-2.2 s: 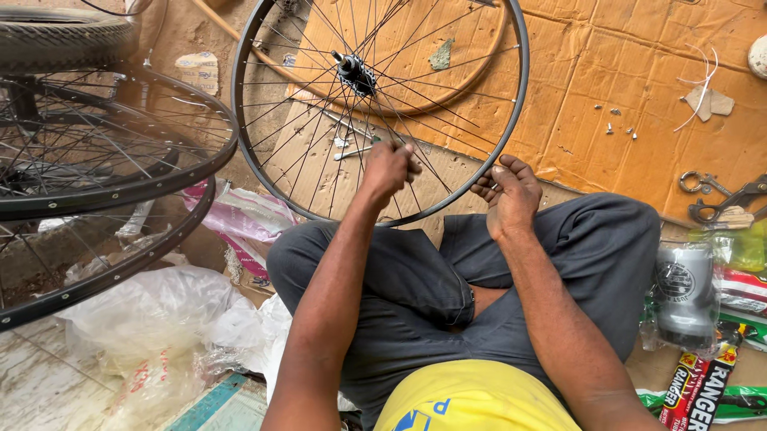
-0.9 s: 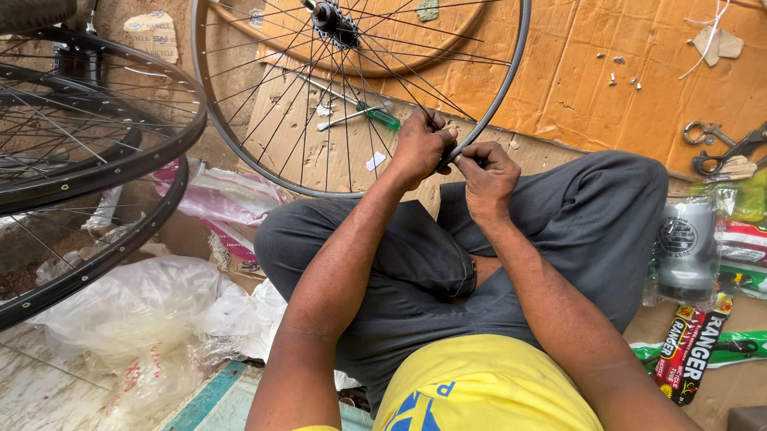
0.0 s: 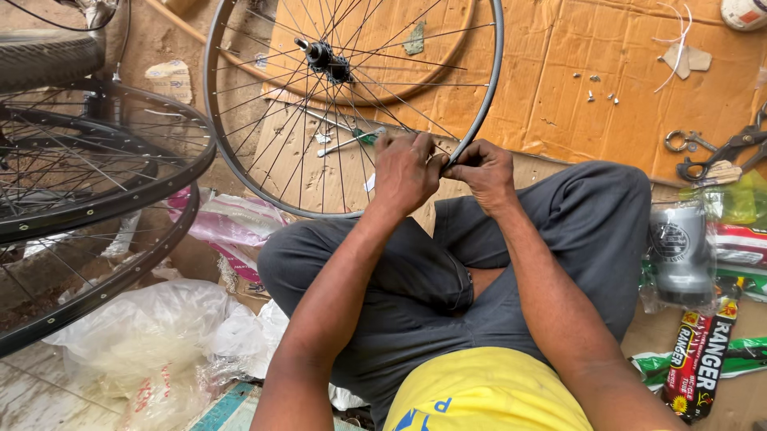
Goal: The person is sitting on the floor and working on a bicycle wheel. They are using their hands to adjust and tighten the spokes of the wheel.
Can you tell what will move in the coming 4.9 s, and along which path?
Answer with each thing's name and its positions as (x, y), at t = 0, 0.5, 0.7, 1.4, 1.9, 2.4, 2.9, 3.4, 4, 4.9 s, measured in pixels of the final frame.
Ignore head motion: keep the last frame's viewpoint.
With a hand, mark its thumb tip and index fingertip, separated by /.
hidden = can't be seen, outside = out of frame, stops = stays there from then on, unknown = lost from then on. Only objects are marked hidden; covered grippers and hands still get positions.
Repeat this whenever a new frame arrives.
black spoked bicycle wheel: (343, 66) (339, 67) (338, 70) (339, 67) (338, 67) (335, 66) (338, 67) (341, 82) (347, 93) (339, 73)
left hand: (440, 159)/(429, 157) (446, 159)/(438, 161) (443, 155)/(432, 162) (448, 158)/(440, 162) (445, 154)/(435, 162) (448, 157)/(440, 162) (451, 156)/(440, 165) (452, 167)/(442, 175) (435, 183)/(427, 176) (447, 142)/(447, 156)
right hand: (449, 168)/(458, 163) (447, 172)/(456, 167) (447, 171)/(455, 167) (452, 170)/(457, 165) (451, 168)/(457, 164) (453, 167)/(458, 164) (454, 169)/(458, 166) (458, 183)/(461, 181) (507, 162)/(505, 149) (477, 159)/(475, 151)

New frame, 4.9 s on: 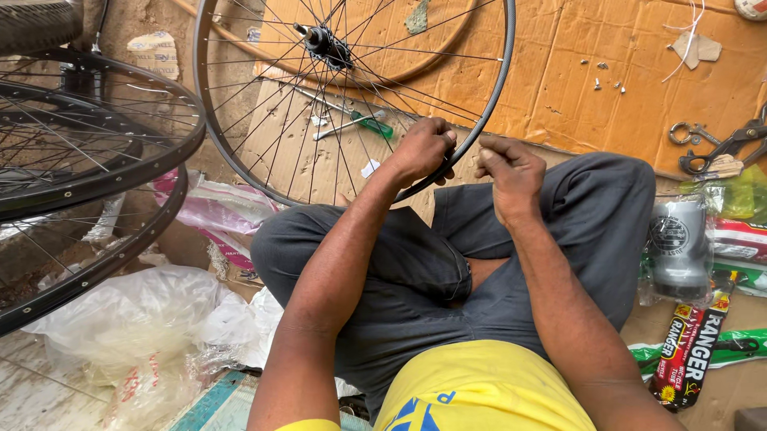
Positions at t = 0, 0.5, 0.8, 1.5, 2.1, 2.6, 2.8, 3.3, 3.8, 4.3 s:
left hand: (455, 131)/(453, 145) (458, 128)/(455, 143) (458, 129)/(455, 143) (461, 129)/(458, 144) (464, 125)/(451, 140) (470, 132)/(461, 142) (465, 129)/(451, 142) (470, 126)/(459, 138) (462, 148)/(457, 149) (456, 162)/(455, 158)
right hand: (485, 149)/(483, 141) (473, 150)/(473, 146) (463, 153)/(465, 153) (464, 148)/(472, 144) (468, 145)/(471, 140) (469, 147)/(472, 142) (470, 146)/(472, 141) (473, 142)/(475, 137) (430, 107)/(433, 95) (359, 80)/(364, 72)

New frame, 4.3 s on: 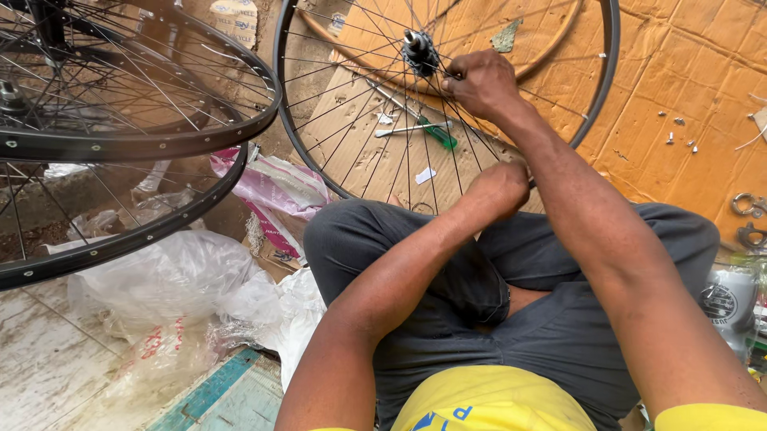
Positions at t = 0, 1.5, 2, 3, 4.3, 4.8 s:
black spoked bicycle wheel: (436, 57) (474, 76) (462, 51) (460, 45) (454, 51) (449, 50)
left hand: (520, 185)/(518, 181) (339, 37)/(336, 22) outside outside (488, 115)/(464, 94) (482, 108)/(476, 110)
right hand: (446, 85)/(450, 78) (499, 178)/(503, 172) (491, 168)/(494, 160) (487, 166)/(489, 157) (506, 143)/(509, 150) (500, 148)/(500, 144)

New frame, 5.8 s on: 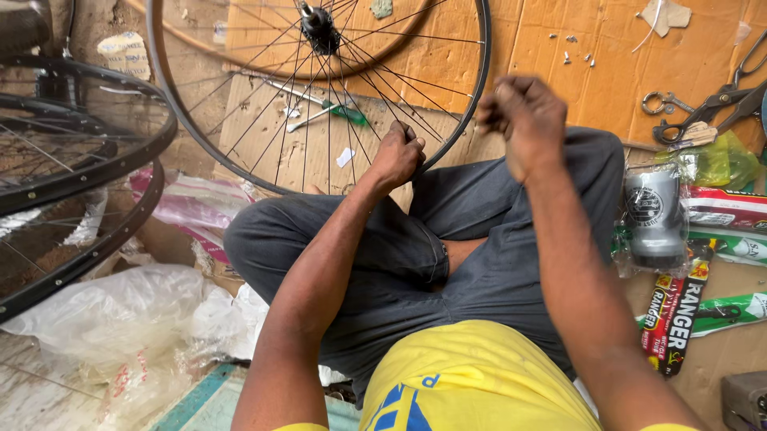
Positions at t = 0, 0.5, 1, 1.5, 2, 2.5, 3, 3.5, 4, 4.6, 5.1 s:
black spoked bicycle wheel: (319, 36) (319, 38) (323, 40) (319, 40) (318, 46) (325, 37) (326, 36) (326, 34) (339, 35) stops
left hand: (422, 136)/(413, 138) (425, 119)/(414, 128) (430, 112)/(413, 111) (429, 114)/(414, 118) (425, 122)/(412, 129) (426, 123)/(403, 110) (441, 127)/(435, 128) (448, 122)/(438, 124) (450, 142)/(436, 148) (451, 132)/(442, 125) (446, 133)/(433, 108)
right hand: (499, 93)/(497, 88) (447, 151)/(449, 145) (440, 145)/(444, 146) (438, 146)/(440, 145) (431, 147)/(437, 142) (441, 136)/(448, 131) (446, 143)/(452, 137) (451, 140)/(455, 135) (452, 160)/(456, 158) (451, 151)/(453, 152) (496, 146)/(500, 143)

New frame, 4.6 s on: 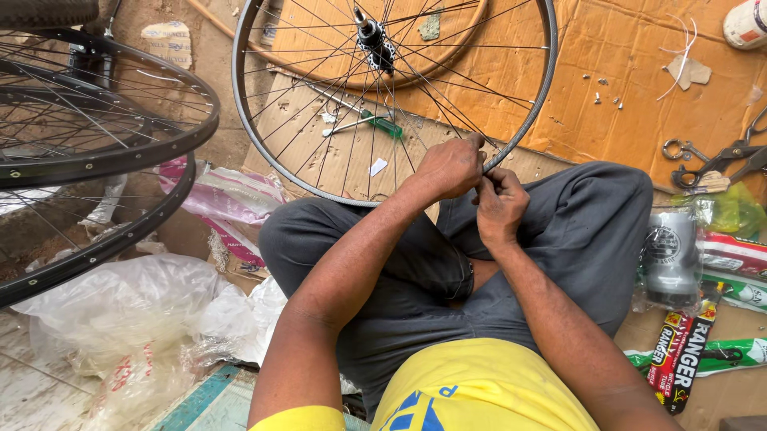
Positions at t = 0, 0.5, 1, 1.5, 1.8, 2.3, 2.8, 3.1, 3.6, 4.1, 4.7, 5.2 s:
black spoked bicycle wheel: (386, 50) (387, 54) (381, 54) (380, 45) (385, 23) (397, 30) (377, 40) (380, 30) (373, 19) outside (431, 35) (454, 64)
left hand: (482, 157)/(473, 149) (477, 157)/(467, 131) (432, 94)/(425, 100) (409, 81)/(413, 79) (413, 87)/(410, 80) (420, 92)/(413, 85) (420, 97)/(411, 96) (419, 98)/(410, 100) (386, 84)/(388, 76) (384, 63)/(383, 54) (436, 119)/(430, 112) (441, 132)/(436, 140)
right hand: (479, 175)/(481, 176) (524, 177)/(527, 175) (420, 62)/(414, 21) (393, 14)/(395, 16) outside (409, 9)/(414, 7) outside/(408, 1) outside outside outside (447, 68)/(473, 71) (448, 134)/(470, 142)

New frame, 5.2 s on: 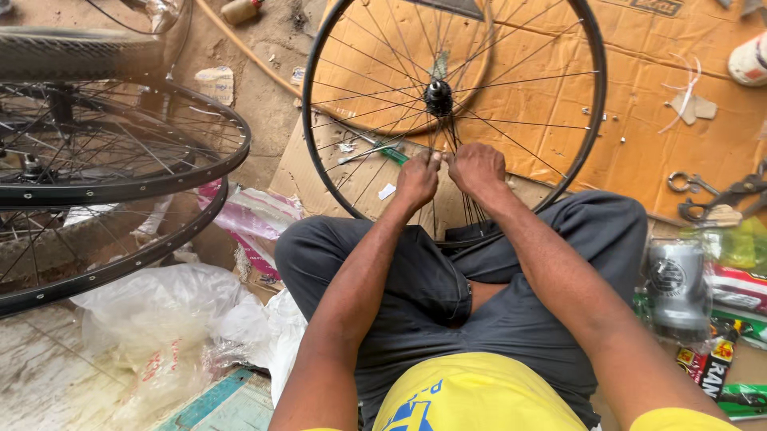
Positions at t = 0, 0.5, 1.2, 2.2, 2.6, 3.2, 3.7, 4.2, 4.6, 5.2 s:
black spoked bicycle wheel: (448, 98) (450, 105) (457, 114) (435, 118) (441, 120) (437, 108) (430, 103) (431, 103) (432, 110) (429, 113)
small silver spoke nipple: hidden hidden hidden hidden hidden (588, 161) (506, 220) (504, 227) hidden hidden
left hand: (438, 156)/(434, 164) (446, 176)/(445, 183) (417, 190)/(404, 190) (473, 244)/(467, 235) (474, 206)/(464, 205) (484, 203)/(470, 201) (486, 186)/(477, 188) stops
right hand: (445, 159)/(466, 166) (487, 144)/(512, 132) (432, 208)/(439, 213) (464, 214)/(471, 201) (474, 186)/(475, 195) (592, 174)/(591, 154) (509, 225)/(507, 212) (505, 225)/(501, 215) (497, 227)/(499, 223) (489, 217)/(493, 219)

